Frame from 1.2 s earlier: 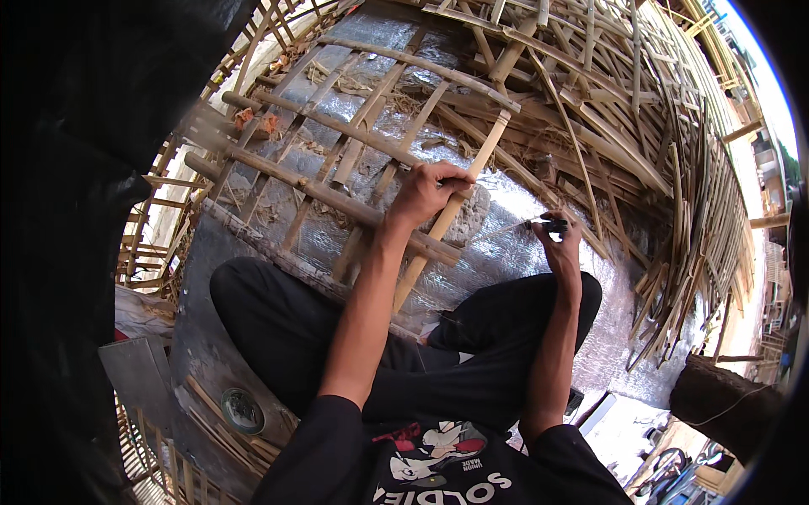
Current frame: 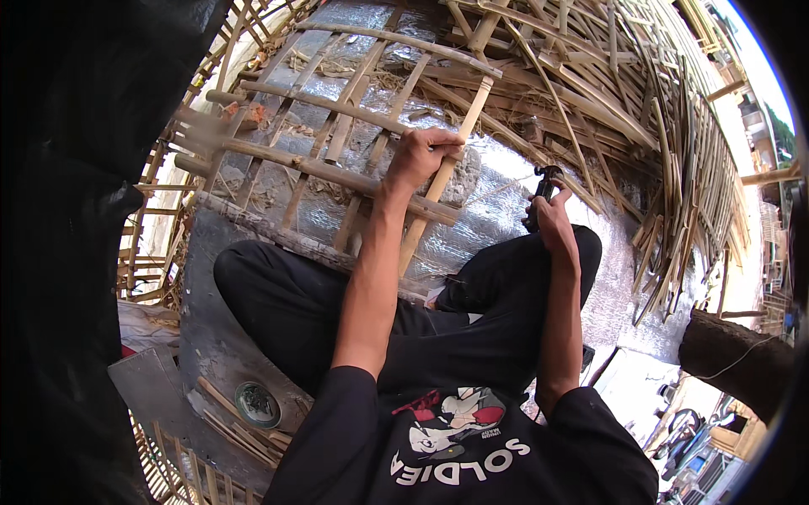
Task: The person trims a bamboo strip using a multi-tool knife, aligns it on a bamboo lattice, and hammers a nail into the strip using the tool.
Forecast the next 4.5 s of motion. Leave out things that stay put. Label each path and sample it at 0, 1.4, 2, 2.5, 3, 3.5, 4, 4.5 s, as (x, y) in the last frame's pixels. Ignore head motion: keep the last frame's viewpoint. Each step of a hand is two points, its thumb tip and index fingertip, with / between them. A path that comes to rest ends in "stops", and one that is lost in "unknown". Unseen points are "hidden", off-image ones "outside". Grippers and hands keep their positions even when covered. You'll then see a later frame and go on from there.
black multi-tool with hammer head: (544, 192) (487, 148) (475, 156) (477, 159) (487, 154) (476, 158) (483, 149) (485, 150)
right hand: (535, 198)/(550, 183) (483, 168)/(497, 131) (476, 181)/(483, 146) (477, 180)/(483, 142) (480, 177)/(491, 143) (476, 181)/(486, 144) (479, 174)/(491, 134) (483, 173)/(494, 136)

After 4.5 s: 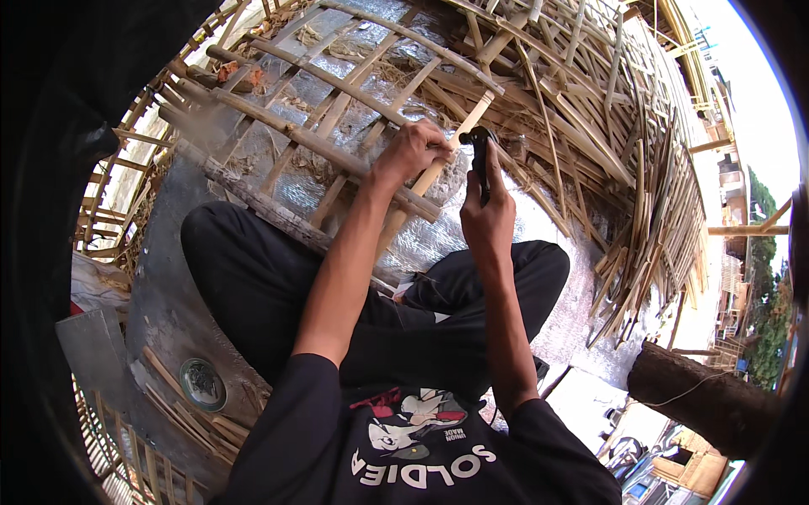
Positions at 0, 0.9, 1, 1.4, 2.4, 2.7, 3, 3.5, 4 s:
black multi-tool with hammer head: (480, 154) (480, 168) (481, 160) (501, 143) (499, 152) (494, 152) (487, 148) (511, 152) (484, 151)
right hand: (474, 175)/(491, 142) (473, 187)/(491, 156) (474, 182)/(492, 150) (491, 167)/(511, 132) (489, 173)/(504, 139) (484, 170)/(506, 136) (481, 175)/(492, 138) (498, 172)/(523, 142) (454, 159)/(480, 154)

